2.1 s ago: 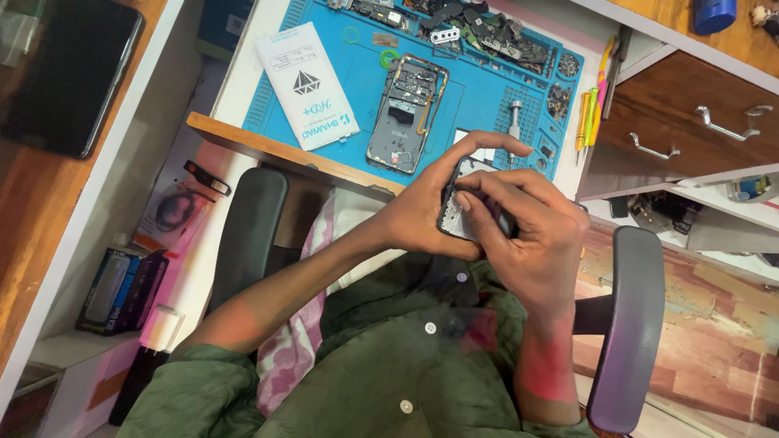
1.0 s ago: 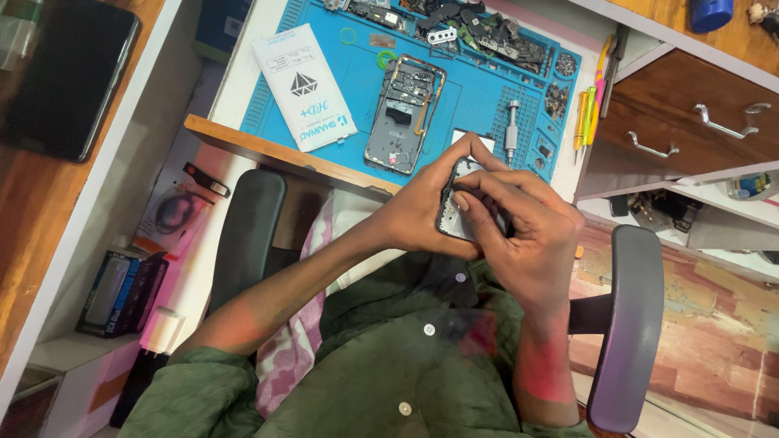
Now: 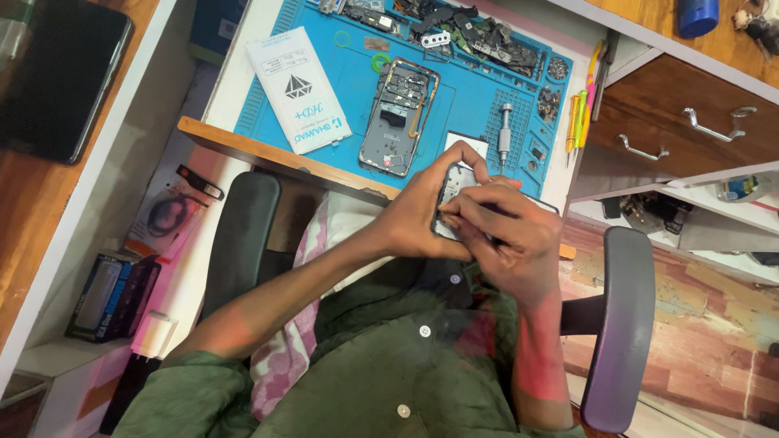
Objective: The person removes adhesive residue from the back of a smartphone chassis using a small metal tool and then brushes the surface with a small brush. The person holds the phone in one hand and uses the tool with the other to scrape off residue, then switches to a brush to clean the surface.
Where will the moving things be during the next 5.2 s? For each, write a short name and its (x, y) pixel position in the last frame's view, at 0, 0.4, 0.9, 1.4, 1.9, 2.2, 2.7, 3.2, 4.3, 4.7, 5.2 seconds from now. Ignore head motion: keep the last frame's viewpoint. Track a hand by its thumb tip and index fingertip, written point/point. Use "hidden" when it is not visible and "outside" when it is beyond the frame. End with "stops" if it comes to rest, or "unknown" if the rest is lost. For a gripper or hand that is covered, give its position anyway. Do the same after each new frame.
silver phone chassis with black patch: (477, 207) (473, 209) (474, 208) (472, 208) (477, 207) (478, 207) (483, 206) (485, 207) (465, 214) stops
small metal scraper blade: (443, 213) (446, 202) (448, 204) (446, 204) (439, 210) (437, 223) (441, 214) (442, 222) (484, 169) (475, 136) (464, 136)
left hand: (474, 251)/(481, 179) (475, 251)/(479, 180) (474, 252)/(480, 177) (472, 251)/(478, 178) (471, 245)/(471, 179) (472, 252)/(474, 182) (477, 248)/(474, 175) (474, 251)/(478, 179) (467, 170)/(488, 131) (432, 142)/(495, 129) (436, 148)/(492, 143)
right hand: (453, 215)/(453, 203) (455, 210)/(459, 191) (450, 211)/(456, 190) (451, 212)/(455, 191) (447, 215)/(448, 199) (454, 221)/(450, 209) (451, 217)/(452, 201) (452, 224)/(452, 210) (489, 184)/(492, 158) (479, 149)/(492, 128) (470, 146)/(479, 128)

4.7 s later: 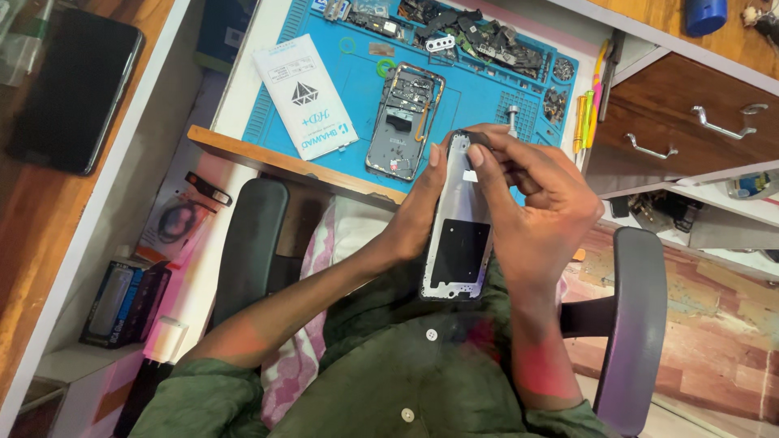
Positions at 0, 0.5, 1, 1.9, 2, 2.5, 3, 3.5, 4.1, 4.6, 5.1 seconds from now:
silver phone chassis with black patch: (463, 218) (461, 217) (453, 218) stops
small metal scraper blade: (475, 140) (464, 140) (451, 148) (457, 146) (454, 150) (462, 147) (455, 166) (456, 151) (448, 161) (449, 163) (458, 161)
left hand: (432, 146)/(495, 132) (436, 151)/(492, 146) (437, 151)/(490, 179) (434, 150)/(486, 167) (436, 146)/(486, 171) (440, 156)/(481, 168) (437, 150)/(484, 164) (441, 152)/(496, 203) (439, 139)/(482, 160) (437, 135)/(486, 148) (439, 146)/(495, 192)
right hand: (479, 153)/(491, 131) (470, 150)/(479, 131) (458, 156)/(460, 141) (465, 154)/(473, 135) (461, 158)/(467, 138) (469, 155)/(479, 135) (460, 171)/(462, 155) (462, 158)/(467, 139) (453, 168)/(459, 149) (454, 171)/(460, 153) (464, 170)/(469, 151)

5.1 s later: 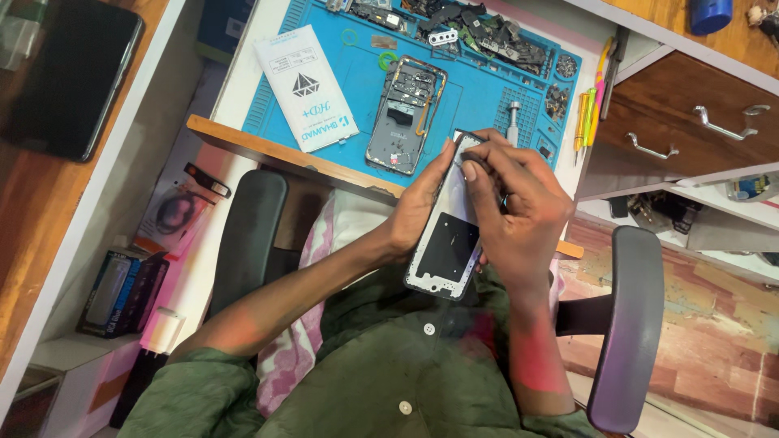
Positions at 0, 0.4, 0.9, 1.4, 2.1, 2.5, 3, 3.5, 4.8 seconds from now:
small metal scraper blade: (466, 157) (461, 159) (449, 175) (452, 166) (446, 184) (449, 178) (443, 187) (450, 178) (455, 176)
left hand: (446, 141)/(501, 189) (446, 140)/(495, 164) (442, 138)/(486, 148) (445, 134)/(494, 146) (444, 139)/(487, 150) (444, 136)/(490, 150) (446, 135)/(492, 151) stops
right hand: (472, 166)/(477, 146) (465, 165)/(471, 146) (452, 178)/(457, 164) (457, 174)/(463, 156) (450, 193)/(454, 181) (454, 185)/(457, 170) (448, 193)/(453, 177) (457, 183)/(463, 163) (461, 183)/(469, 166)

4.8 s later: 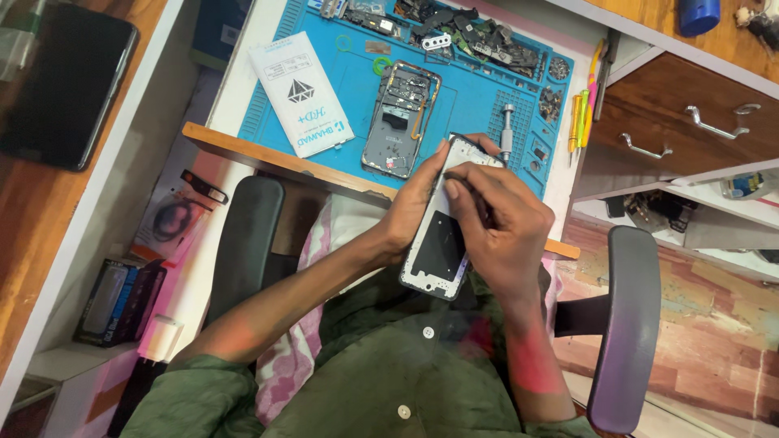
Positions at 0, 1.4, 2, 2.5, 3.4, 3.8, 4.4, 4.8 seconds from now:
small metal scraper blade: (448, 178) hidden (569, 168) (448, 165) (446, 155) (446, 155) (439, 159) (432, 167)
left hand: (440, 140)/(489, 154) (416, 119)/(486, 128) (419, 121)/(491, 133) (421, 128)/(487, 134) (427, 128)/(489, 138) (428, 127)/(490, 135) (428, 126)/(485, 141) (426, 133)/(476, 142)
right hand: (454, 184)/(462, 167) (572, 188)/(549, 195) (546, 185)/(578, 140) (456, 177)/(462, 157) (453, 164)/(460, 150) (453, 162)/(460, 149) (443, 170)/(451, 154) (440, 176)/(443, 159)

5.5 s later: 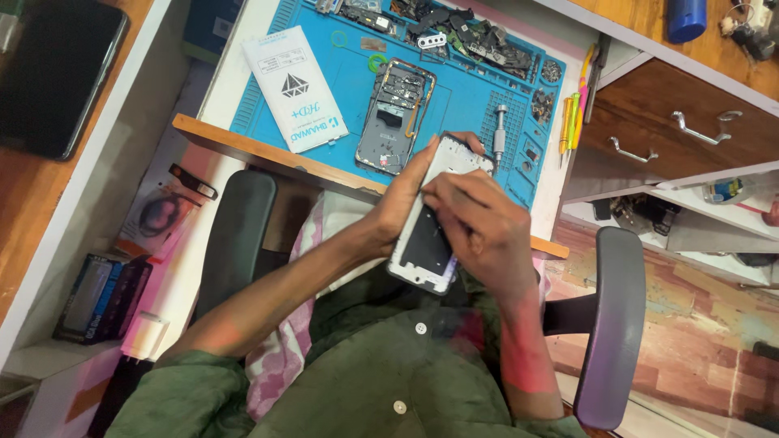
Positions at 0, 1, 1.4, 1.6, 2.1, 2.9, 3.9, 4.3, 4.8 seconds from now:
silver phone chassis with black patch: (441, 213) (441, 207) (440, 208) (442, 206) (442, 201) (438, 193) (433, 183) stops
small metal scraper blade: (426, 193) (417, 201) (415, 210) (420, 202) (415, 207) (412, 200) (423, 205) (406, 206) (407, 207)
left hand: (432, 135)/(473, 151) (426, 131)/(470, 143) (424, 131)/(463, 145) (425, 133)/(466, 143) (422, 123)/(464, 133) (413, 121)/(460, 127) (404, 110)/(454, 114) stops
right hand: (432, 201)/(434, 186) (422, 207)/(427, 194) (422, 216)/(424, 201) (426, 210)/(429, 195) (421, 214)/(424, 197) (416, 207)/(420, 193) (428, 211)/(432, 196) (412, 214)/(414, 198) (410, 215)/(414, 199)

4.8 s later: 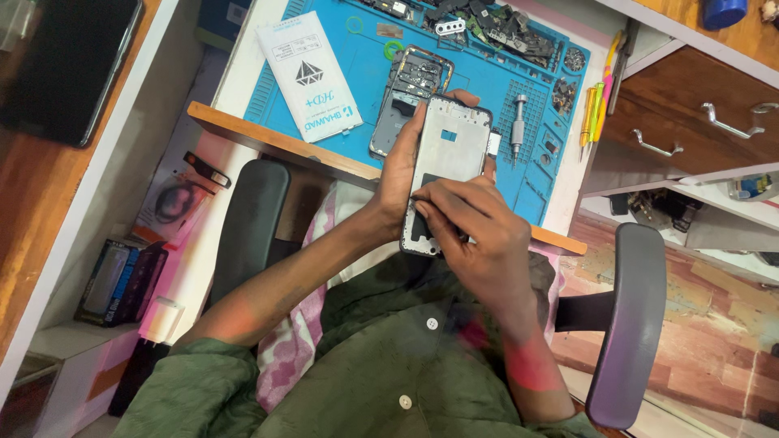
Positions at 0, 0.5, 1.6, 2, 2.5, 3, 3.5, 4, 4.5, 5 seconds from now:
small metal scraper blade: (416, 198) (411, 221) (410, 215) (412, 216) (409, 225) (411, 226) (409, 228) (410, 235) hidden hidden
left hand: (417, 98)/(472, 103) (415, 101)/(467, 105) (410, 93)/(464, 96) (408, 95)/(462, 98) (405, 98)/(455, 96) (401, 93)/(451, 91) (403, 96)/(451, 94) (404, 105)/(446, 103) (419, 101)/(469, 106) (440, 96)/(505, 119)
right hand: (419, 207)/(424, 191) (415, 229)/(420, 212) (417, 223)/(420, 203) (417, 224)/(420, 205) (412, 233)/(417, 218) (415, 233)/(416, 214) (414, 235)/(417, 216) (423, 245)/(412, 223) (463, 232)/(437, 211) (694, 170)/(671, 179)

